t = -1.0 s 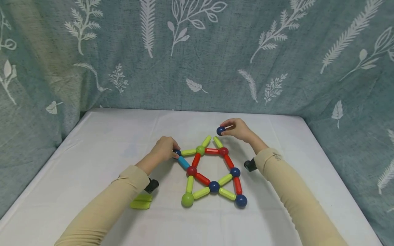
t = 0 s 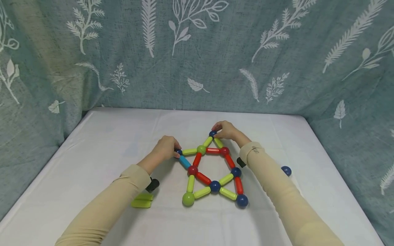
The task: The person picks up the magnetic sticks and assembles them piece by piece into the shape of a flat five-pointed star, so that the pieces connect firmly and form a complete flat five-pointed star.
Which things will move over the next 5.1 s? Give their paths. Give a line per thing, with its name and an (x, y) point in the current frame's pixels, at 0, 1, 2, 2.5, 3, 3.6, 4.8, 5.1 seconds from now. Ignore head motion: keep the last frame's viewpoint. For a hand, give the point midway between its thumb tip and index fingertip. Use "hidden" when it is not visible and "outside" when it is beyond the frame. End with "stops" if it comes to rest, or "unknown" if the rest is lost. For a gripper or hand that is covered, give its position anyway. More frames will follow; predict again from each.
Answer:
dark blue magnetic ball: (213, 134) (213, 135) (213, 135) (197, 135) (179, 143) (175, 147) stops
lime green magnetic stick: (144, 197) (144, 197) (144, 197) (144, 197) (144, 197) hidden (157, 168) (189, 137)
left hand: (173, 151) (173, 151) (173, 151) (167, 165) (169, 184) (165, 187) (150, 166) (179, 138)
right hand: (205, 133) (229, 157) (232, 195) (239, 180) (239, 158) (237, 153) stops

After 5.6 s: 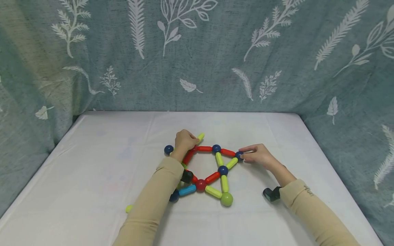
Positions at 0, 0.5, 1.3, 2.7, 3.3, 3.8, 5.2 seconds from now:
dark blue magnetic ball: (169, 150) (169, 150) (168, 149) (169, 150) (167, 153) (162, 169) (175, 191)
lime green magnetic stick: (199, 139) (199, 139) (198, 139) (198, 139) (196, 140) (182, 144) (174, 158)
left hand: (190, 140) (189, 141) (166, 144) (165, 146) (163, 149) (157, 166) (134, 206)
right hand: (231, 152) (231, 152) (231, 152) (220, 189) (219, 192) (229, 171) (230, 148)

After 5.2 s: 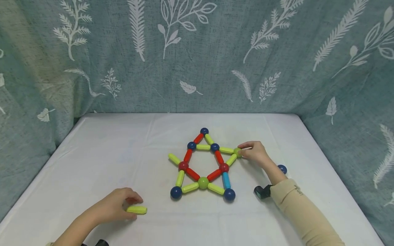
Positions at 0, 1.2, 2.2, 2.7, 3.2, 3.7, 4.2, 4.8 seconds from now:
magnetic stick-and-ball star assembly: (203, 163) (203, 163) (203, 163) (203, 163) (203, 164) (204, 167) (207, 165) (209, 169)
dark blue magnetic ball: (176, 193) (176, 193) (176, 193) (176, 193) (175, 193) (168, 186) (168, 162) (175, 153)
lime green magnetic stick: (174, 159) (174, 159) (174, 159) (174, 159) (174, 159) (178, 154) (192, 143) (203, 143)
lime green magnetic stick: (137, 210) (171, 147) (180, 148) (180, 148) (180, 148) (187, 146) (204, 141) (215, 144)
left hand: (135, 208) (164, 147) (172, 146) (172, 177) (171, 189) (164, 183) (163, 160) (168, 152)
right hand: (230, 149) (230, 148) (229, 149) (229, 149) (228, 150) (233, 164) (231, 183) (225, 198)

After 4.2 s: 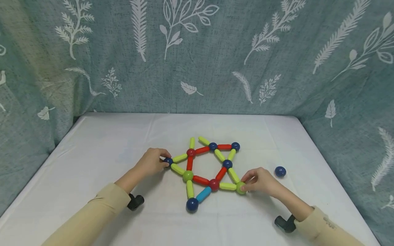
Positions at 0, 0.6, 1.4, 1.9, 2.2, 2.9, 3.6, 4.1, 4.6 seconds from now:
dark blue magnetic ball: (168, 162) (175, 153) stops
dark blue magnetic ball: (280, 172) (280, 172) (280, 171) (280, 171) (276, 167) (220, 133) (209, 135) stops
lime green magnetic stick: (192, 143) (203, 143) stops
lime green magnetic stick: (204, 141) (215, 144) stops
left hand: (163, 161) (169, 152) stops
right hand: (231, 184) (225, 198) (256, 166) (269, 167) (264, 162) (213, 132) (200, 135) (198, 138) (201, 135)

